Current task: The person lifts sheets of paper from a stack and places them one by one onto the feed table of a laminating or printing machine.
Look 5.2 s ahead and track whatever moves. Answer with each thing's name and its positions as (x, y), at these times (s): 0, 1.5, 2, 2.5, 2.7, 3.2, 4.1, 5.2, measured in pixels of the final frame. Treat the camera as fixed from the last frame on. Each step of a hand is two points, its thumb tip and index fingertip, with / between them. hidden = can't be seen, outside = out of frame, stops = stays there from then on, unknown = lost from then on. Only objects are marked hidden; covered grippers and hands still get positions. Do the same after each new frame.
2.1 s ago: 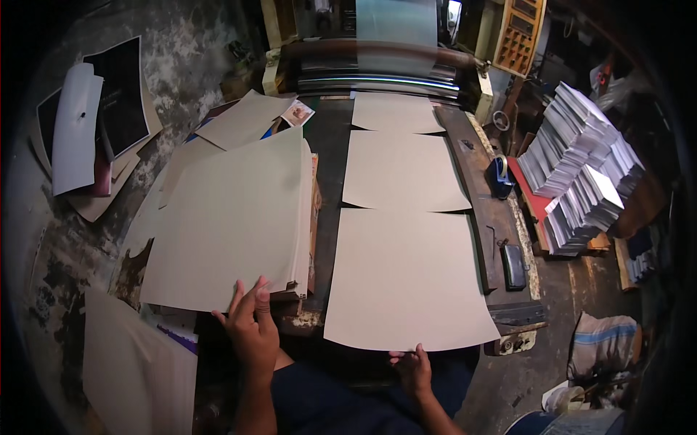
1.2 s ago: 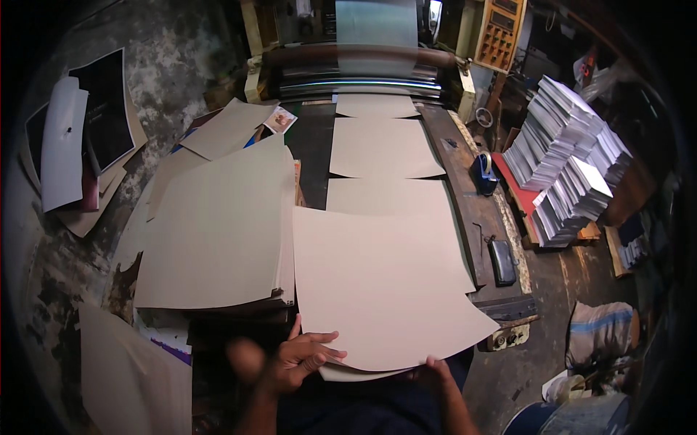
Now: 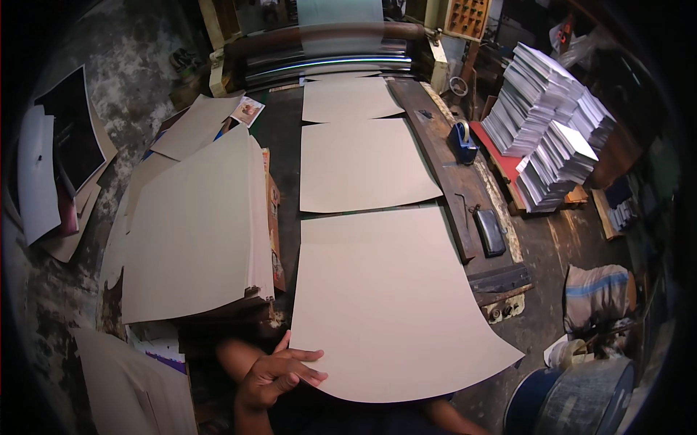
beige paper sheet: (381, 283) (387, 178) stops
beige paper sheet: (390, 315) (407, 296) (411, 311) (396, 290) (380, 278) (344, 55) stops
left hand: (300, 379)/(317, 381) (308, 342)/(317, 345) (315, 359)/(324, 356) (318, 373)/(330, 367) (328, 375)/(340, 371) (402, 375)/(411, 384) (288, 353)/(298, 345) (225, 291)/(223, 288)
right hand: (393, 369)/(384, 370) (392, 345)/(380, 348) (392, 377)/(377, 378) (394, 352)/(375, 354) (395, 338)/(379, 339) (403, 329)/(401, 307) outside (400, 149)/(390, 143)

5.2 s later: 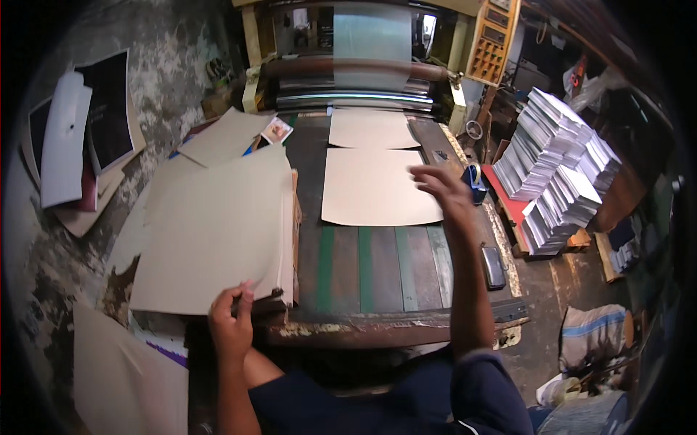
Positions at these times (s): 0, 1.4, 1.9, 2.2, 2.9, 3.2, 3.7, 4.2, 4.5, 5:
beige paper sheet: (216, 234) (329, 209) (384, 224) (386, 194) (418, 143) stops
beige paper sheet: hidden (192, 235) (192, 235) (234, 211) (335, 224) (387, 269) (387, 239) (378, 130) stops
beige paper sheet: hidden hidden hidden hidden (188, 243) (188, 243) (217, 229) (212, 214) (344, 241) (393, 293)
left hand: (249, 292)/(246, 290) (276, 309)/(270, 285) (260, 294)/(259, 285) (270, 305)/(262, 288) (297, 329)/(312, 308) (268, 300)/(256, 276) (258, 291)/(252, 281) (217, 273)/(232, 282) (303, 332)/(297, 310) (267, 294)/(256, 277)
right hand: (423, 185)/(415, 179) (366, 283)/(359, 296) (371, 279)/(363, 285) (379, 233)/(367, 238) (374, 283)/(359, 293) (369, 329)/(360, 334) (376, 277)/(362, 283) (378, 255)/(368, 260) (384, 285)/(367, 284) (376, 356)/(366, 360)

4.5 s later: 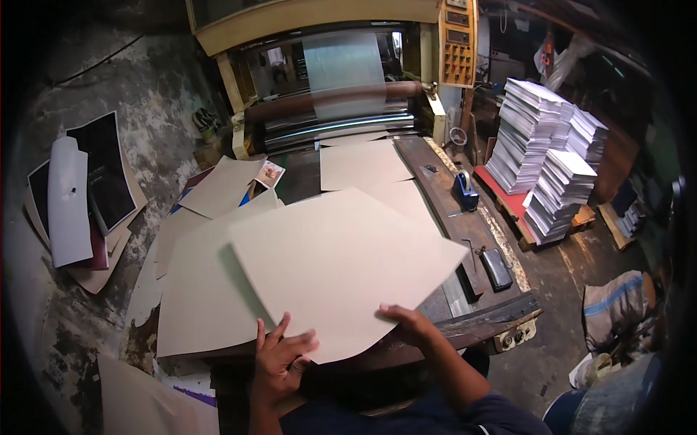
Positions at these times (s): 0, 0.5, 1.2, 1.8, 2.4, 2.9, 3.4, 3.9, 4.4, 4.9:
beige paper sheet: (343, 272) (402, 311) (392, 268) (381, 217) stops
beige paper sheet: (205, 294) (205, 294) (230, 275) (355, 293) (396, 330) (403, 318) (417, 292) (414, 226) stops
beige paper sheet: hidden hidden hidden (215, 292) (241, 280) (246, 280) (253, 276) (261, 248) (426, 302) (415, 328)
left hand: (317, 357)/(310, 339) (282, 328)/(270, 315) (270, 318)/(264, 316) (342, 378)/(339, 359) (287, 322)/(274, 320) (262, 316)/(260, 332) (246, 325)/(252, 332) (230, 319)/(223, 306) (342, 361)/(338, 361) (331, 389)/(333, 389)
right hand: (389, 305)/(375, 307) (396, 372)/(387, 378) (400, 319)/(390, 324) (417, 325)/(399, 324) (408, 387)/(400, 397) (409, 372)/(397, 382) (400, 342)/(389, 344) (484, 375)/(478, 378) (459, 379)/(453, 384) (469, 379)/(465, 383)

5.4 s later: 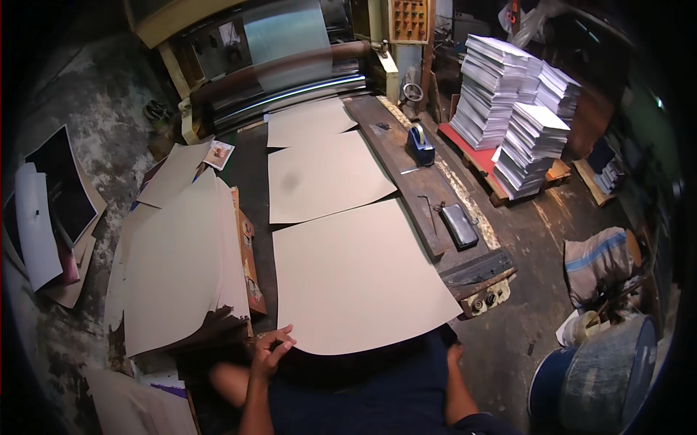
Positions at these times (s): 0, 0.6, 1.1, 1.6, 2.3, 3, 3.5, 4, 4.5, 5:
beige paper sheet: (354, 277) (346, 250) (331, 229) (329, 208) (285, 161) stops
beige paper sheet: (174, 266) (174, 266) (168, 267) (169, 268) (276, 246) (320, 255) (278, 187) stops
beige paper sheet: hidden hidden hidden hidden (148, 273) (156, 264) (152, 266) (272, 251) (308, 290) (263, 265)
beige paper sheet: hidden hidden hidden hidden hidden hidden hidden (156, 269) (167, 261) (171, 265)
left hand: (290, 344)/(293, 343) (286, 320)/(282, 309) (217, 323)/(204, 306) (199, 322)/(201, 320) (243, 338)/(226, 311) (207, 316)/(206, 309) (183, 318)/(195, 320) (239, 333)/(218, 307) (224, 317)/(208, 307) (188, 297)/(191, 300)
right hand: (456, 338)/(455, 340) (434, 328)/(437, 326) (347, 398)/(343, 389) (332, 238)/(337, 222) (339, 287)/(333, 294) (363, 302)/(352, 313) (362, 274)/(351, 284) (363, 298)/(358, 306) (375, 352)/(367, 361) (374, 339)/(366, 349)

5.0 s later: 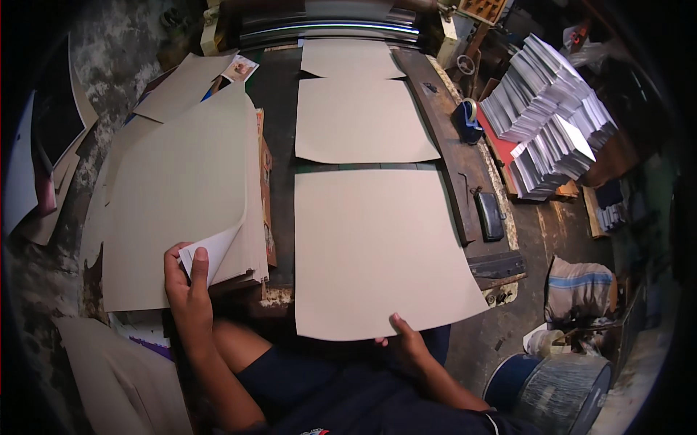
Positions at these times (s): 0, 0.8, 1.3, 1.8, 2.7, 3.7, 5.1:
beige paper sheet: (381, 250) (434, 249) stops
beige paper sheet: (180, 201) (138, 235) (174, 245) (378, 257) (366, 230) (451, 37) (451, 37)
beige paper sheet: hidden hidden hidden (160, 212) (133, 221) (160, 215) (394, 245)
left hand: (198, 247)/(199, 248) (234, 277)/(224, 271) (235, 315)/(238, 322) (260, 304)/(224, 264) (210, 266)/(213, 276) (223, 263)/(217, 284) (234, 280)/(221, 267)
right hand: (395, 313)/(381, 320) (396, 255)/(384, 254) (418, 259)/(392, 244) (389, 304)/(380, 312) (397, 295)/(382, 297) (178, 126)/(193, 101) (372, 305)/(362, 310)

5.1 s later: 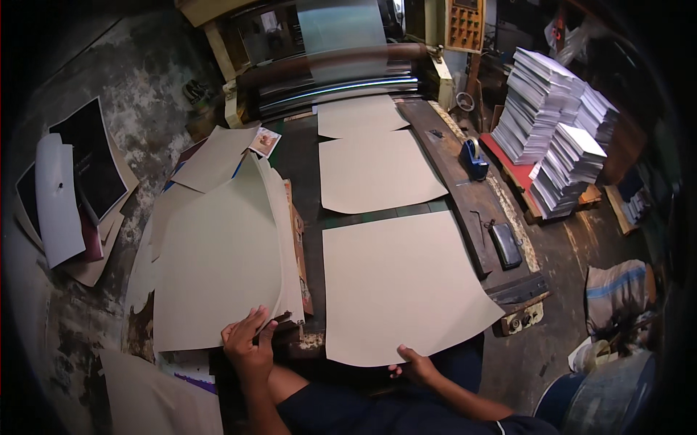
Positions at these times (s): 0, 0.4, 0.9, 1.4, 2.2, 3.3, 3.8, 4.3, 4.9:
beige paper sheet: (403, 285) (397, 255) (373, 142) stops
beige paper sheet: (218, 261) (214, 260) (220, 262) (402, 272) (402, 298) (411, 181) stops
beige paper sheet: hidden hidden hidden (215, 263) (213, 266) (316, 251) (394, 282) (444, 340) (392, 233)
beige paper sheet: hidden hidden hidden hidden hidden (189, 286) (189, 286) (358, 270) (409, 327)
left hand: (275, 323)/(264, 313) (250, 312)/(257, 321) (238, 331)/(253, 336) (286, 332)/(265, 306) (265, 319)/(263, 310) (306, 365)/(308, 365) (310, 344)/(285, 321) (312, 371)/(316, 371) (334, 393)/(340, 388)
right hand: (401, 344)/(393, 350) (409, 296)/(393, 306) (405, 290)/(397, 288) (416, 323)/(409, 331) (414, 352)/(400, 359) (444, 316)/(410, 296) (427, 342)/(421, 353) (415, 368)/(406, 374) (415, 348)/(408, 348)

